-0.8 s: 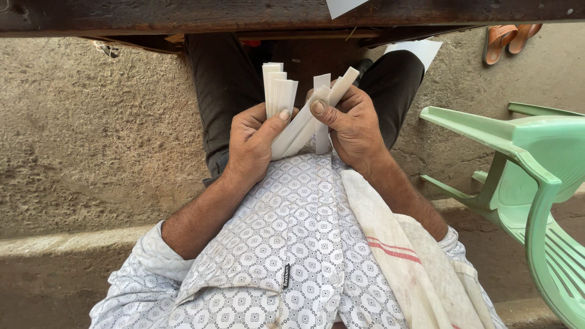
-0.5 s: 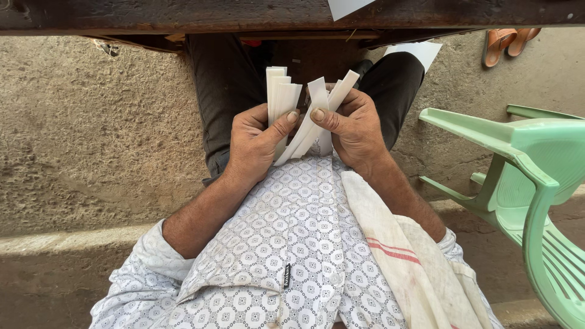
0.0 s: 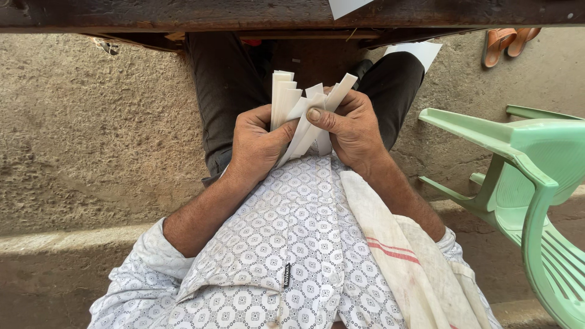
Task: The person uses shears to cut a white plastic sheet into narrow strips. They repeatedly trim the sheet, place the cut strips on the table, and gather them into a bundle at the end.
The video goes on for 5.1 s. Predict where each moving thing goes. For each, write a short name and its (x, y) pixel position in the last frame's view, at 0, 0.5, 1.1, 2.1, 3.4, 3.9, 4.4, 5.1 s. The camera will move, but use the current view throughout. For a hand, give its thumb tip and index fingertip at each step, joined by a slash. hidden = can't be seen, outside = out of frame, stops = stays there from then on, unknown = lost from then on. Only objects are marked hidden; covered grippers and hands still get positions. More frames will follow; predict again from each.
bundle of white plastic strips: (303, 115) (294, 114) (303, 103) (309, 97) (307, 113) stops
left hand: (299, 120)/(301, 114) (292, 115)/(297, 107) (296, 107)/(306, 102) (300, 100)/(303, 98) (296, 114)/(300, 105) (302, 116)/(301, 104) (291, 113)/(299, 105) (293, 119)/(301, 110)
right hand: (315, 115)/(315, 101) (309, 103)/(310, 92) (316, 94)/(319, 70) (312, 90)/(313, 79) (320, 107)/(319, 92) (321, 109)/(322, 91) (319, 109)/(326, 92) (325, 113)/(327, 96)

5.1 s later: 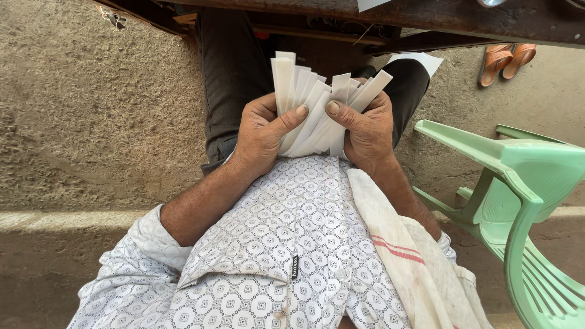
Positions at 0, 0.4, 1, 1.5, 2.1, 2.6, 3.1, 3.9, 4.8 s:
left hand: (300, 110)/(308, 103) (303, 112)/(295, 89) (308, 121)/(298, 95) (311, 119)/(302, 98) (296, 102)/(311, 105) (312, 113)/(316, 109) (304, 107)/(312, 106) (302, 91)/(313, 95) (299, 95)/(307, 94)
right hand: (334, 107)/(338, 91) (336, 108)/(339, 91) (335, 114)/(337, 92) (339, 111)/(341, 98) (332, 108)/(340, 91) (331, 104)/(331, 93) (328, 102)/(328, 89) (323, 84)/(321, 77) (320, 90)/(318, 80)

